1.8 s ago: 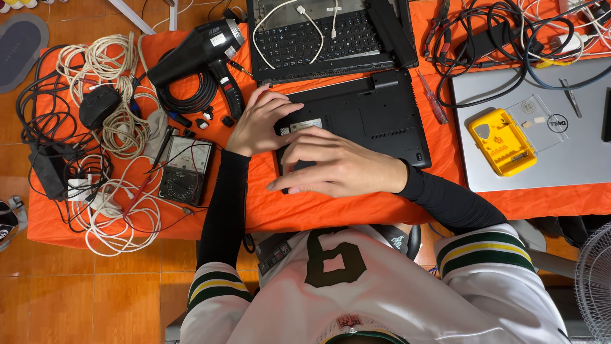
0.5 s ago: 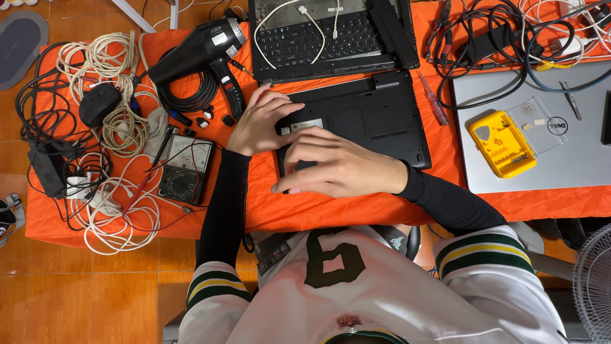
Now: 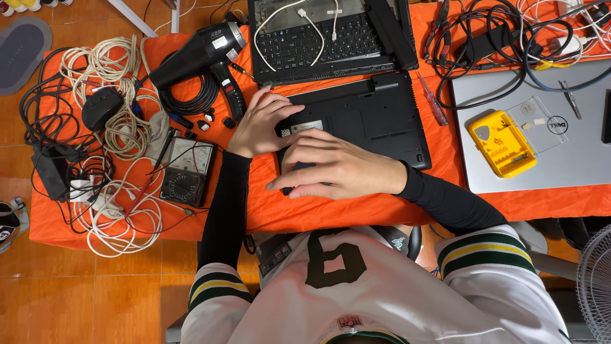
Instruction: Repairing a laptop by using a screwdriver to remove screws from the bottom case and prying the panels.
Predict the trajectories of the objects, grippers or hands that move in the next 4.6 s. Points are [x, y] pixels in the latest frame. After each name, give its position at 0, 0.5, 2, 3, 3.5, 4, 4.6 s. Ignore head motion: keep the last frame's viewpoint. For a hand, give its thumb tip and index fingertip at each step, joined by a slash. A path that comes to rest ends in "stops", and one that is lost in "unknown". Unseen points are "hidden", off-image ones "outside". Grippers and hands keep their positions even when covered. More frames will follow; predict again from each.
right hand: [293, 198]/[275, 186] [293, 191]/[272, 175] [293, 196]/[273, 185] [298, 177]/[274, 166] [294, 186]/[277, 174] [293, 193]/[277, 182] [293, 190]/[276, 179]

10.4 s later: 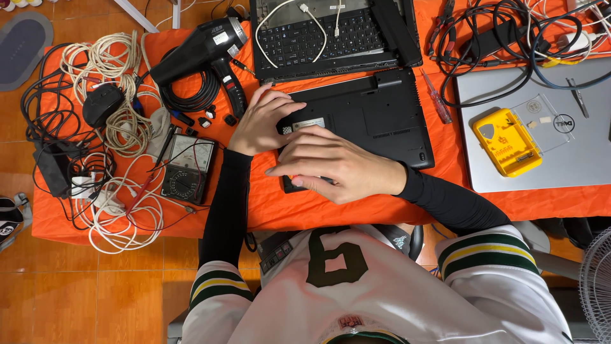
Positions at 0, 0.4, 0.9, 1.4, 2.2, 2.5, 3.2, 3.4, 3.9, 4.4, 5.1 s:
right hand: [295, 186]/[276, 173] [292, 192]/[277, 184] [293, 195]/[277, 186] [297, 185]/[275, 172] [294, 194]/[277, 182] [294, 189]/[277, 175] stops

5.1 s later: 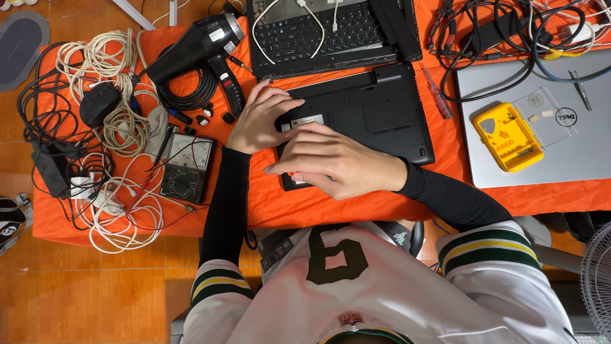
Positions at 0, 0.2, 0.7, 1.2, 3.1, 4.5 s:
red and yellow screwdriver: [292, 174] [292, 174] [291, 174] [291, 175] [337, 168] outside
right hand: [293, 185]/[275, 173] [292, 191]/[273, 180] [295, 178]/[272, 167] [293, 183]/[273, 173] [344, 167]/[353, 138] outside

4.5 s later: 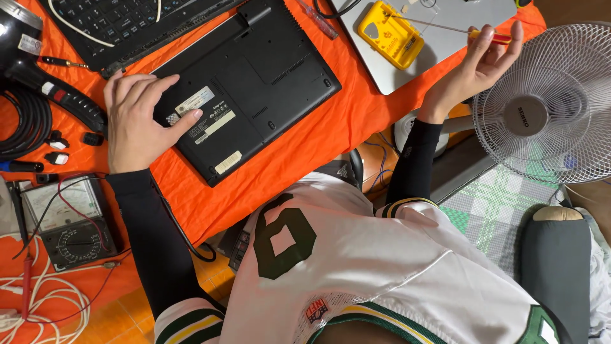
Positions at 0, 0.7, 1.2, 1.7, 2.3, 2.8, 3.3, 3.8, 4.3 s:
red and yellow screwdriver: [463, 32] [436, 33] hidden hidden [293, 38] [287, 65] [280, 68] stops
closed black laptop with white stickers: [234, 88] [215, 108] [210, 124] [199, 129] [189, 126] [185, 144] [184, 149] stops
left hand: [196, 115]/[172, 85] [244, 138]/[181, 71] [240, 147]/[179, 84] [232, 166]/[176, 109] [208, 146]/[155, 100] [266, 125]/[241, 66] [265, 122]/[248, 75] [262, 127]/[246, 80] [260, 128]/[245, 80]
right hand: [490, 37]/[518, 26] [463, 40]/[475, 29] unknown

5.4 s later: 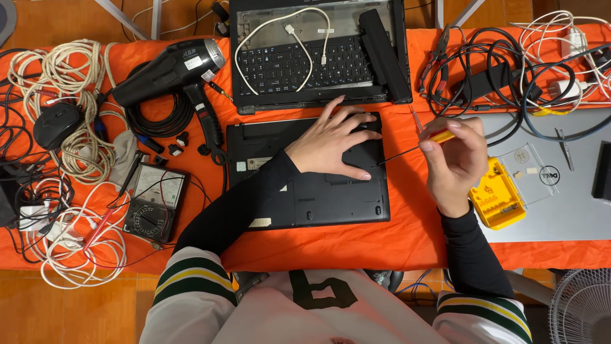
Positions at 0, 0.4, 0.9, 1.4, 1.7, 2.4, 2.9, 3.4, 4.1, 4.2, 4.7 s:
right hand: [421, 143]/[447, 126] [432, 140]/[453, 119] [431, 142]/[454, 119] [430, 139]/[453, 124] [431, 138]/[458, 113] [429, 137]/[456, 113] [431, 137]/[459, 114] [427, 137]/[457, 118] [430, 140]/[457, 121] [434, 141]/[460, 116] [426, 143]/[455, 124]

